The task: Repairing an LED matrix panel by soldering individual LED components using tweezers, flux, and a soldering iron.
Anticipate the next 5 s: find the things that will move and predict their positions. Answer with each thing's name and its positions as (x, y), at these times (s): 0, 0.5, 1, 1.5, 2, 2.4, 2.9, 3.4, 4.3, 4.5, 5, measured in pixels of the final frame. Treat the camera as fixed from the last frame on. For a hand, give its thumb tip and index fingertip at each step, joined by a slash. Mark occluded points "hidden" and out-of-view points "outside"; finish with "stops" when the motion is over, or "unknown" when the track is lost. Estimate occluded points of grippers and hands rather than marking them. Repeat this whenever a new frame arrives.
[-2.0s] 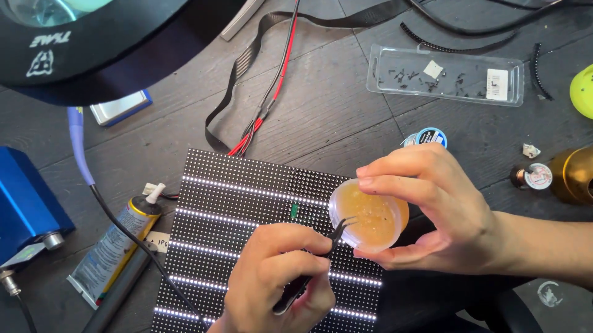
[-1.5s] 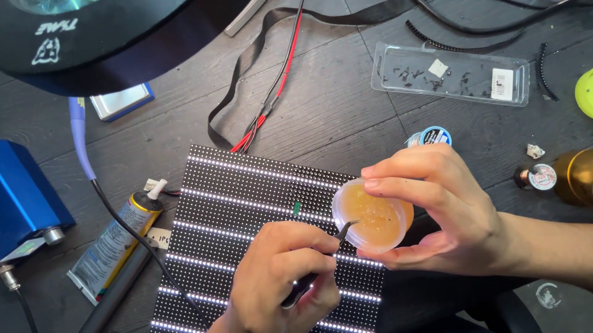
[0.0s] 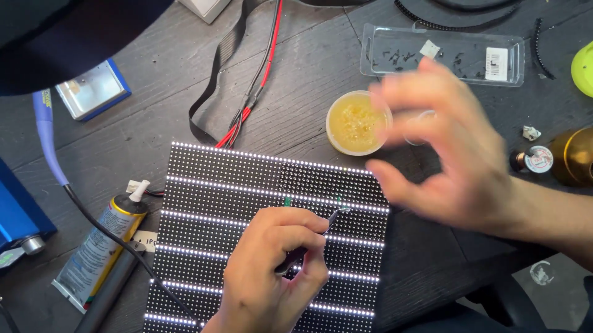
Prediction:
black curved tweezers: (312, 240) (311, 243) (305, 242) (299, 236) (293, 237) (294, 238) (297, 244) (305, 237) (308, 235) stops
left hand: (318, 240)/(319, 242) (317, 238)/(319, 239) (307, 239)/(310, 246) (294, 238)/(297, 246) (290, 232)/(292, 236) (295, 231)/(295, 235) (301, 240)/(304, 246) (305, 238)/(300, 240) (311, 236)/(313, 236) (312, 238)/(316, 233) (310, 233)/(309, 234)
right hand: (375, 169)/(384, 140) (402, 306)/(421, 267) (386, 315)/(402, 270) (380, 330)/(394, 277) (429, 301)/(424, 270) (499, 186)/(458, 231) (494, 100)/(467, 183) (487, 92)/(467, 171) (495, 137)/(462, 207) (463, 277)/(447, 261) (414, 321)/(413, 269)

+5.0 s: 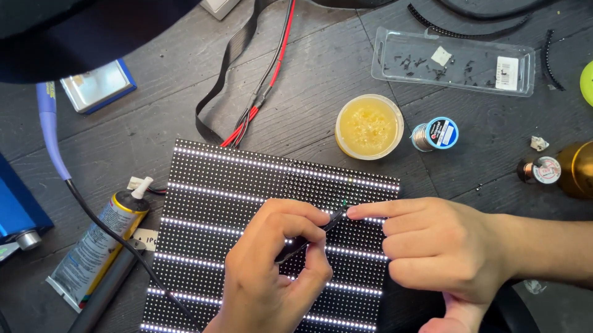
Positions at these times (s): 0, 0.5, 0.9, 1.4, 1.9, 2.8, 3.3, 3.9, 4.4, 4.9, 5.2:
black curved tweezers: (309, 237) (295, 237) (291, 237) (294, 229) (257, 206) (226, 196) stops
blue spool of solder wire: (435, 134) (435, 134) (435, 134) (435, 134) (435, 134) (495, 281) (463, 241) (431, 234) (425, 221) stops
blue and yellow soldering iron: (46, 94) (46, 94) (46, 94) (46, 94) (46, 94) (46, 94) outside (232, 231) (242, 240) (243, 247) (243, 248)
left hand: (318, 239)/(318, 241) (307, 243)/(307, 244) (296, 239)/(297, 241) (299, 238)/(291, 238) (274, 277)/(256, 302) outside unknown
right hand: outside/(422, 279) outside/(405, 280) outside/(413, 285) (506, 232)/(425, 224) (457, 195)/(458, 140) (476, 302)/(489, 262) (443, 263)/(451, 216) (414, 248)/(432, 217) (423, 240)/(426, 220) (417, 243)/(425, 218) (417, 244)/(423, 219)

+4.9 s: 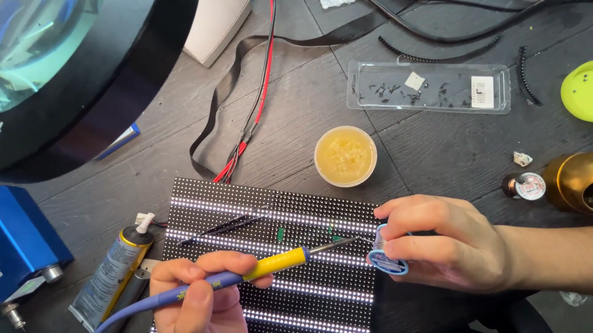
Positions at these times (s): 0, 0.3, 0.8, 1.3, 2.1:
blue spool of solder wire: (387, 253) (387, 254) (386, 254) (401, 242) (393, 255)
right hand: (390, 270)/(392, 248) (390, 271)/(391, 249) (391, 271)/(390, 249) (390, 264)/(403, 226) (395, 273)/(392, 243)

